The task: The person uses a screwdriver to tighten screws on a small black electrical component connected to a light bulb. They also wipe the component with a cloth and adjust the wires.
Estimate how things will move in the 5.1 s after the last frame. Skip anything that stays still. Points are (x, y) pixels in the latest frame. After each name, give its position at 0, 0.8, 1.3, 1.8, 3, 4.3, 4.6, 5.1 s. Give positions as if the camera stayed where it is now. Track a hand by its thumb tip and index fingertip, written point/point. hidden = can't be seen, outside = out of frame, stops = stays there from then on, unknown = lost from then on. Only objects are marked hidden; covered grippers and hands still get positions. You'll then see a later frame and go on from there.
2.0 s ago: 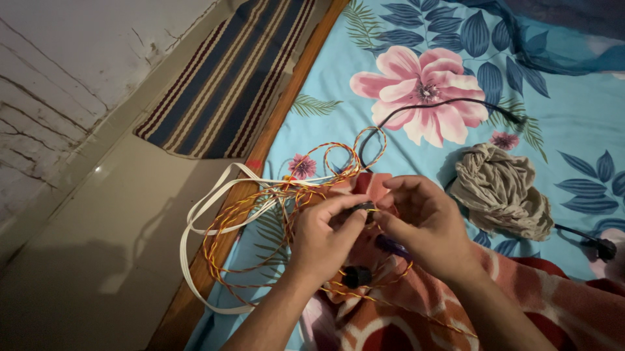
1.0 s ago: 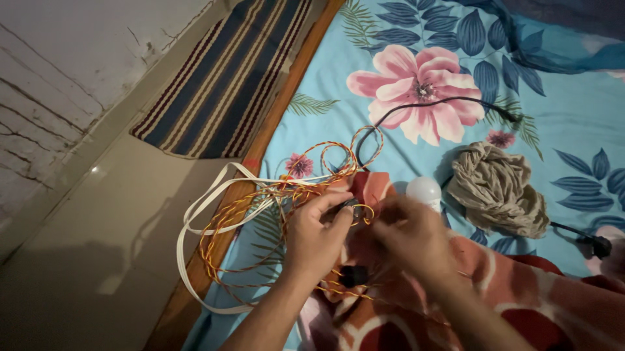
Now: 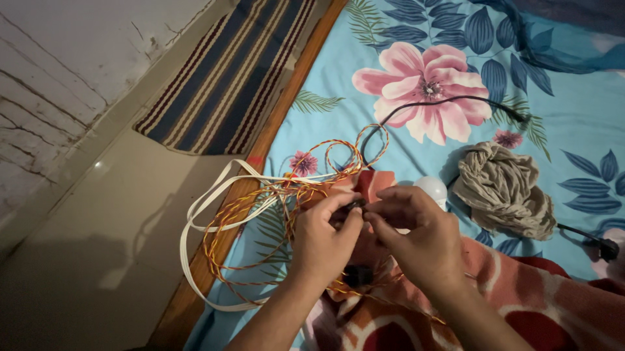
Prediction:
small black bulb holder component: (353, 206) (356, 205) (358, 205) (362, 204) (370, 204) (349, 203) (352, 206) (356, 207)
left hand: (359, 208)/(359, 196) (359, 212)/(356, 194) (361, 211)/(358, 193) (363, 213)/(359, 189) (368, 215)/(365, 192) (343, 203)/(350, 195) (346, 206)/(352, 194) (351, 205)/(357, 199)
right hand: (374, 219)/(382, 196) (371, 217)/(385, 201) (374, 214)/(390, 204) (380, 209)/(396, 202) (387, 201)/(388, 191) (405, 216)/(403, 204) (390, 224)/(380, 209) (384, 223)/(384, 215)

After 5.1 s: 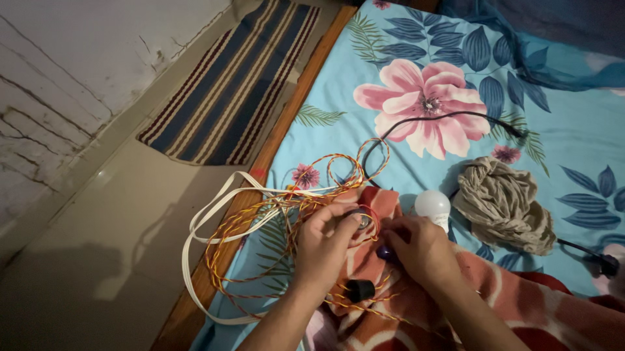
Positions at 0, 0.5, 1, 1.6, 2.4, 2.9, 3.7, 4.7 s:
left hand: (355, 217)/(360, 211) (357, 219)/(364, 213) (360, 227)/(365, 218) stops
right hand: (388, 235)/(388, 227) (389, 233)/(387, 224) (387, 224)/(383, 216) (377, 233)/(382, 226) (378, 230)/(382, 225) (380, 230)/(382, 224) (379, 232)/(373, 224) (376, 227)/(379, 224)

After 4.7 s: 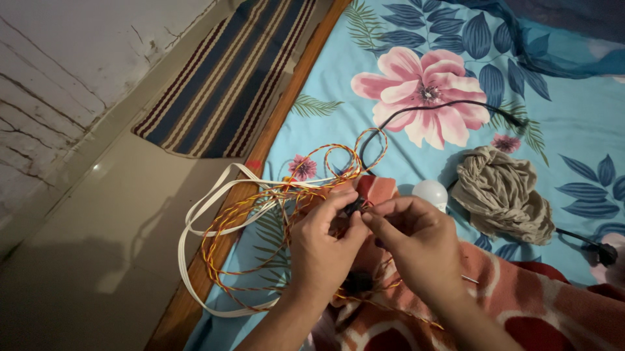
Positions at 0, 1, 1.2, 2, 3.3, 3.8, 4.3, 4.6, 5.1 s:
small black bulb holder component: (354, 205) (363, 212) (365, 214) (357, 209) (364, 206) stops
twisted red and yellow wire: (297, 192) (299, 187) (300, 189) (304, 190) (304, 187) (306, 186) (305, 182) (304, 187) (303, 187)
right hand: (372, 217)/(375, 215) (377, 218)/(380, 221) (377, 216)/(383, 214) (368, 212)/(363, 207) (371, 208)/(376, 219) (368, 210)/(372, 213) stops

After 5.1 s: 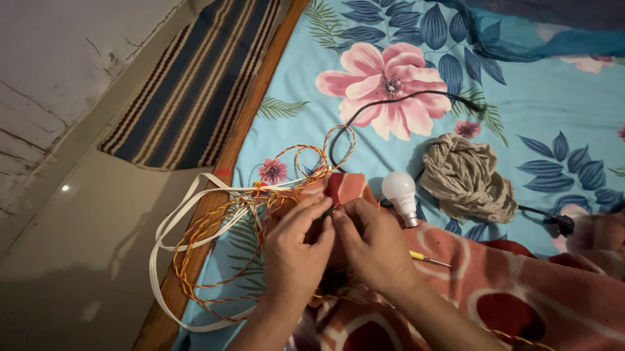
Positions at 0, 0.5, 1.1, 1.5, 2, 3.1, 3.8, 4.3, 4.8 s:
small black bulb holder component: (329, 211) (322, 210) (324, 209) (326, 206) (330, 205) (332, 214) (326, 209) (313, 198) (310, 198)
purple and yellow screwdriver: (413, 254) (413, 254) (413, 254) (413, 254) (413, 254) hidden (380, 234) (401, 174) (391, 182)
left hand: (329, 219)/(326, 198) (324, 216)/(320, 197) (326, 215)/(320, 195) (322, 214)/(322, 194) (327, 207)/(323, 193) (334, 216)/(330, 200) (318, 204)/(319, 191) (305, 194)/(308, 183) (301, 194)/(306, 183)
right hand: (338, 215)/(340, 218) (345, 213)/(340, 217) (337, 218)/(340, 213) (344, 215)/(342, 204) (345, 213)/(343, 203) (351, 215)/(346, 223) (370, 239)/(367, 219) (426, 161)/(438, 157) (419, 170)/(428, 166)

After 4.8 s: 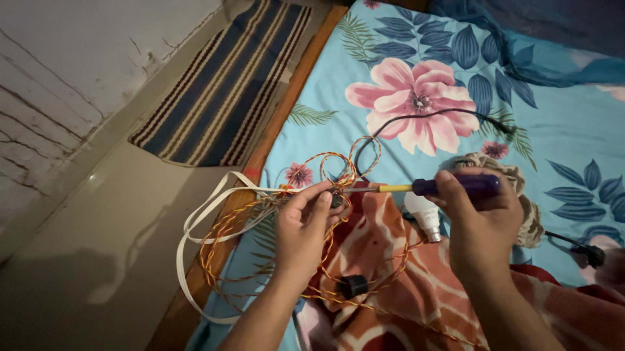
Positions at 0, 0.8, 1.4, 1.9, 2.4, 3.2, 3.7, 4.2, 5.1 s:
purple and yellow screwdriver: (422, 187) (421, 192) (421, 192) (419, 193) (422, 187) (419, 193) (420, 198) (421, 201) (429, 216)
left hand: (327, 196)/(331, 186) (326, 196)/(331, 186) (327, 195)/(331, 187) (328, 197)/(331, 188) (333, 200)/(335, 188) (329, 199)/(329, 187) (329, 198)/(328, 186) (331, 200)/(332, 188) (342, 206)/(343, 191)
right hand: (447, 178)/(456, 176) (442, 191)/(463, 177) (443, 191)/(464, 178) (438, 194)/(457, 181) (443, 179)/(460, 166) (452, 178)/(455, 179) (446, 183)/(447, 199) (436, 210)/(453, 204) (442, 206)/(447, 221)

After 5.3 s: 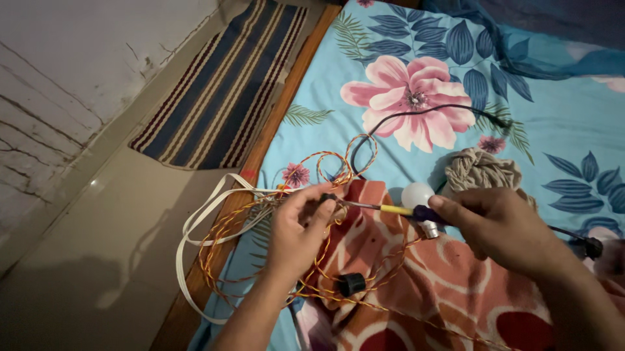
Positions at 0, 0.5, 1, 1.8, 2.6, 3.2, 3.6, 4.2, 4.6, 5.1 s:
small black bulb holder component: (329, 201) (318, 211) (326, 205) (328, 201) (313, 195) (314, 198) (314, 197) (313, 201) (311, 202) (300, 201)
purple and yellow screwdriver: (421, 213) (402, 220) (436, 162) (377, 213) (399, 225) (398, 216) (398, 216) (393, 222) (391, 223) (372, 229)
twisted red and yellow wire: (288, 194) (288, 196) (288, 197) (285, 198) (274, 204) (273, 203) (274, 203) (275, 205) (276, 204) (309, 211)
left hand: (330, 205)/(331, 190) (318, 211)/(332, 196) (330, 202)/(338, 195) (324, 198)/(328, 186) (318, 200)/(313, 176) (319, 204)/(316, 179) (321, 204)/(316, 180) (321, 206)/(314, 181) (319, 208)/(313, 183) (291, 189)/(300, 181)
right hand: (437, 207)/(444, 225) (412, 230)/(421, 226) (447, 185)/(439, 198) (374, 232)/(370, 234) (402, 236)/(404, 227) (400, 230)/(405, 212) (399, 230)/(404, 208) (396, 238)/(396, 213) (396, 238)/(397, 218) (374, 246)/(378, 225)

